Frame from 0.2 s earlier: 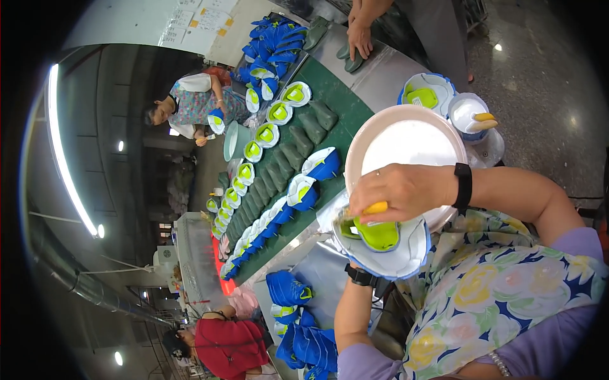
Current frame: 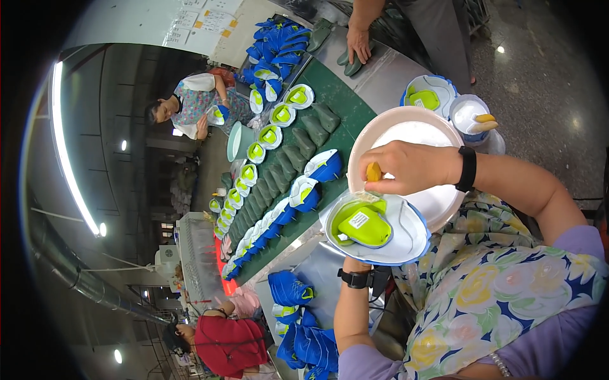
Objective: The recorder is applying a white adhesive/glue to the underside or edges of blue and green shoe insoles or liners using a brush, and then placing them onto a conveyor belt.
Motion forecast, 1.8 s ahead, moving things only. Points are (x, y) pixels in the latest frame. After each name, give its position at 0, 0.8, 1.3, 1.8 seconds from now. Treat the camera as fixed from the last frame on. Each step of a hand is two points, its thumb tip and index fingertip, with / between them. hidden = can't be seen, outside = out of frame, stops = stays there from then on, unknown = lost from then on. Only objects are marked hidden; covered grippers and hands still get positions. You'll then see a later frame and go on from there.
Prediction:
blue shoe upper with white lining and green tongue: (376, 228) (330, 207) (331, 152) (327, 151)
yellow-handled glue brush: (373, 177) (394, 158) (425, 166) (439, 169)
left hand: (349, 212)/(359, 197) (309, 217)/(311, 199) (340, 164)/(337, 156) (287, 244)/(271, 234)
right hand: (371, 190)/(374, 178) (391, 164)/(398, 155) (423, 167)/(428, 160) (439, 163)/(439, 157)

